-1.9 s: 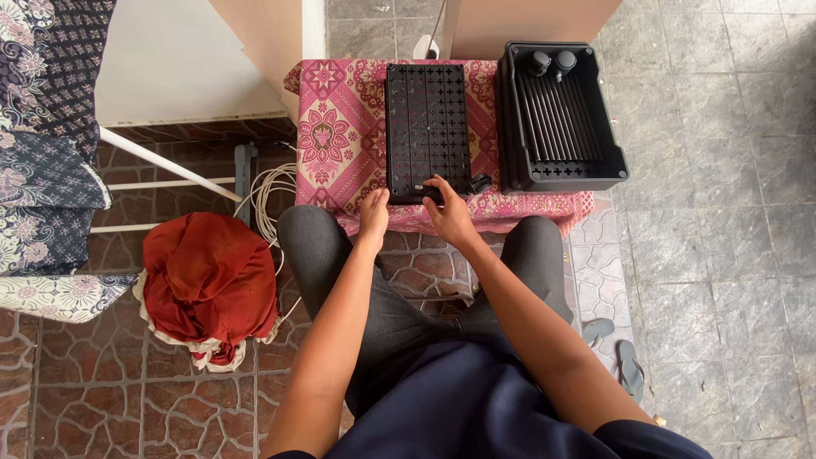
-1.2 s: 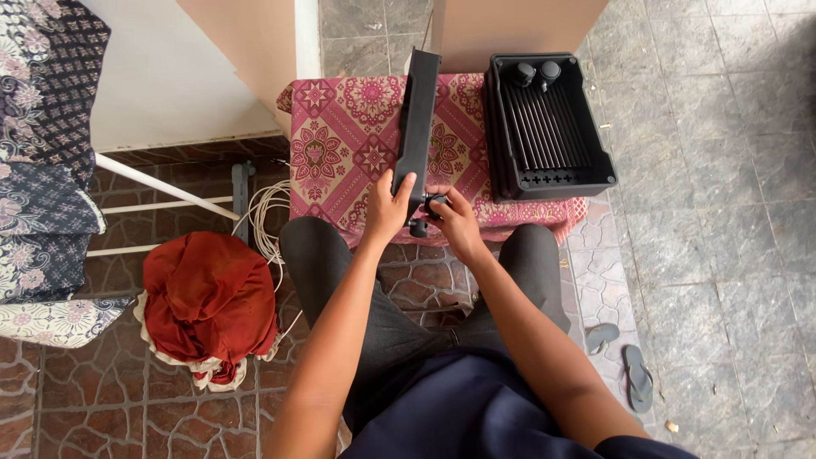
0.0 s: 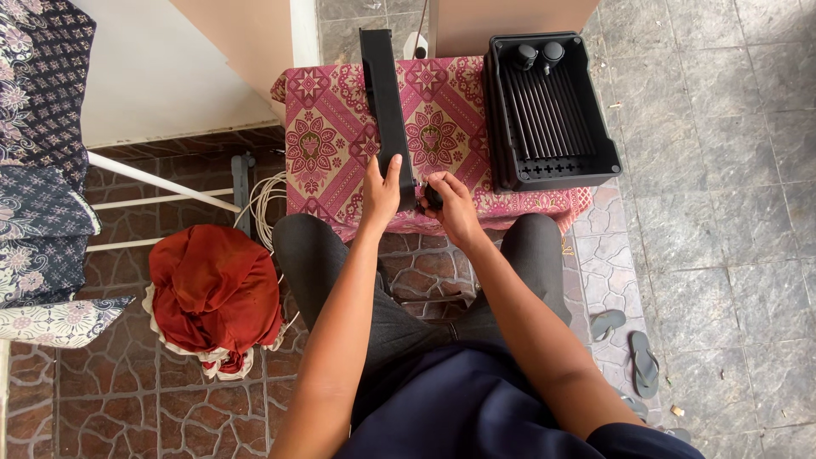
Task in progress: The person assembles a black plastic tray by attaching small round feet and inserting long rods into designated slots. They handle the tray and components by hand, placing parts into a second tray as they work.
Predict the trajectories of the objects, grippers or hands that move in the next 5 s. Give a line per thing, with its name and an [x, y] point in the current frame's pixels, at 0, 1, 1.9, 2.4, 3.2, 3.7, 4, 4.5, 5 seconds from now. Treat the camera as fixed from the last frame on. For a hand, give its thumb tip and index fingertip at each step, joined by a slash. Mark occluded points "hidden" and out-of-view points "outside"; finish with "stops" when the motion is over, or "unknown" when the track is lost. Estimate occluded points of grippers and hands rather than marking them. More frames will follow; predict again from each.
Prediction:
left hand: [398, 156]/[393, 159] [400, 159]/[396, 160] [400, 155]/[382, 150] [398, 159]/[387, 159] [398, 160]/[390, 164] [395, 161]/[391, 167] [396, 160]/[382, 158] [400, 161]/[390, 157] [407, 162]/[405, 176]

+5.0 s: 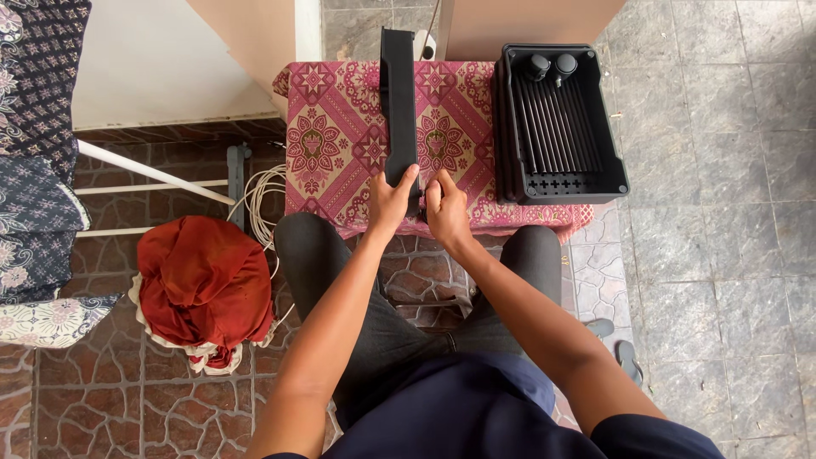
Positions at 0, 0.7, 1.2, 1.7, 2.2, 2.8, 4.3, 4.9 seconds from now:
right hand: [435, 179]/[432, 190] [429, 178]/[428, 189] [479, 189]/[456, 186] [436, 209]/[435, 184] [461, 193]/[445, 186] [430, 208]/[433, 182] [427, 180]/[430, 192] [496, 202]/[480, 202]

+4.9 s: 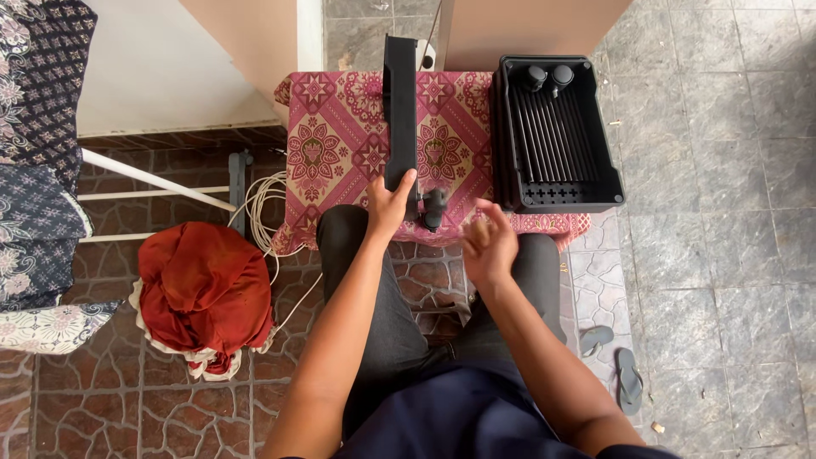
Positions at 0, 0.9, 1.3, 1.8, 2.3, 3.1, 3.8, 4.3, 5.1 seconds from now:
black perforated plastic tray: [402, 125] [398, 134] [396, 141] [373, 142] [364, 145] [402, 153] [380, 132] [368, 121] [367, 109]
black caster wheel: [436, 200] [434, 225] [432, 234] [438, 245] [449, 229] hidden hidden [431, 201] [416, 192]
black caster wheel: [431, 221] hidden hidden [454, 184] [466, 154] [449, 119] [411, 135] [408, 131] [407, 126]
left hand: [413, 171]/[406, 186] [407, 181]/[408, 171] [411, 167]/[399, 180] [398, 200]/[398, 216] [349, 182]/[336, 173] [432, 207]/[423, 201] [397, 154]/[396, 155] [366, 134]/[373, 138] [368, 115]/[373, 124]
right hand: [495, 205]/[479, 205] [429, 231]/[424, 221] [432, 240]/[428, 225] [428, 225]/[428, 204] [445, 211]/[451, 177] [431, 172]/[407, 172] [426, 183]/[416, 189] [428, 221]/[439, 205] [419, 212]/[425, 181]

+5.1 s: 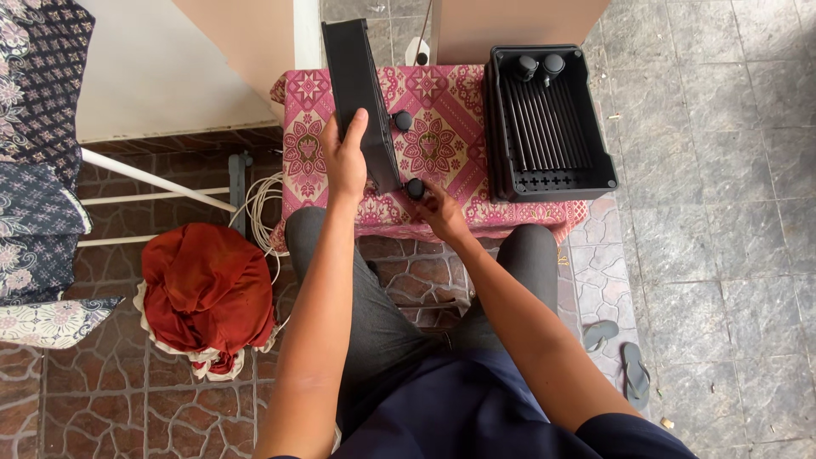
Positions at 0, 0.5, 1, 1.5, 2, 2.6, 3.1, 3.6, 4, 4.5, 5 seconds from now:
black perforated plastic tray: [361, 105] [366, 117] [362, 116] [374, 105] [373, 107] [385, 118] [388, 133] stops
black caster wheel: [414, 189] [416, 196] [417, 201] [413, 188] [420, 191] [423, 200] [433, 203] [433, 203] hidden hidden hidden
black caster wheel: [402, 121] [404, 125] [404, 129] [407, 131] [416, 146] [413, 139] [415, 152] stops
black caster wheel: [552, 65] [552, 65] [552, 65] [552, 65] [552, 65] [552, 65] [552, 65] [551, 74] [547, 79] [548, 91] [543, 101]
left hand: [361, 110]/[367, 119] [364, 129]/[371, 134] [358, 122]/[361, 143] [375, 129]/[380, 141] [372, 125]/[378, 132] [389, 129]/[372, 109] [396, 131]/[394, 100] [410, 137]/[394, 104] [491, 142]/[480, 107] [527, 120]/[527, 96] [529, 120]/[529, 99]
right hand: [416, 207]/[422, 177] [414, 208]/[423, 181] [423, 179]/[428, 170] [411, 144]/[417, 119] [420, 139]/[424, 133] [461, 180]/[461, 170] [546, 109]/[552, 86] [542, 110]/[553, 89] [541, 107]/[555, 82] [527, 109]/[547, 87] [523, 117]/[545, 99]

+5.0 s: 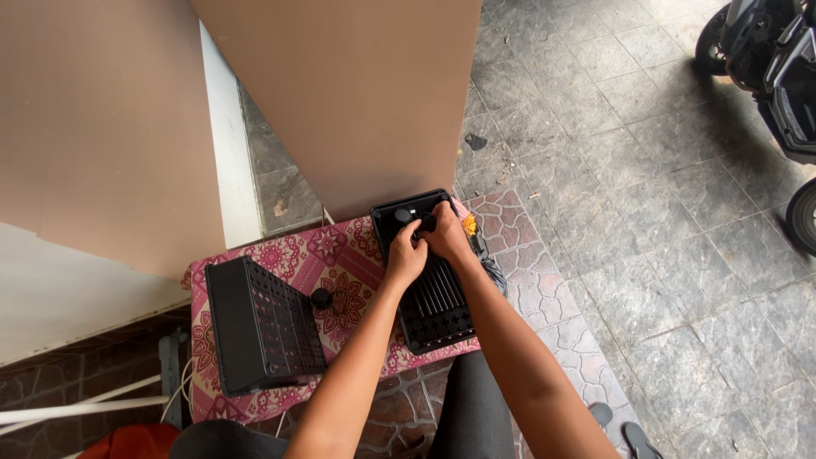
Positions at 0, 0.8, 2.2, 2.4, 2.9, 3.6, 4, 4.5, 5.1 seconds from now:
black caster wheel: [427, 223] [419, 411] outside outside outside outside outside outside [263, 444]
left hand: [424, 238]/[419, 218] [403, 380]/[408, 371] outside outside [304, 458]/[309, 449] outside/[300, 445] outside outside [243, 359]/[241, 326]
right hand: [421, 232]/[436, 212] [403, 397]/[404, 369] outside/[353, 434] outside/[351, 444] outside/[339, 452] [340, 454]/[334, 421] [351, 440]/[329, 439] outside/[325, 456] [296, 392]/[302, 354]

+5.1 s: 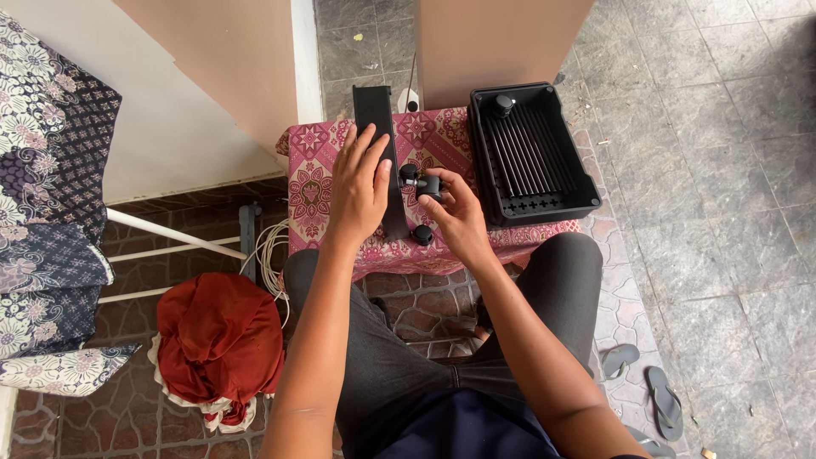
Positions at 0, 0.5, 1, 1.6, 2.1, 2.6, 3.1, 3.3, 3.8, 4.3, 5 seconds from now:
right hand: [420, 200]/[426, 173] [407, 198]/[409, 176] [411, 190]/[408, 179] [412, 190]/[411, 178] [412, 188]/[411, 175] [411, 188]/[411, 175] [410, 191]/[409, 175] [410, 192]/[410, 179] [405, 189]/[405, 174] [408, 187]/[408, 167] [425, 195]/[421, 167]

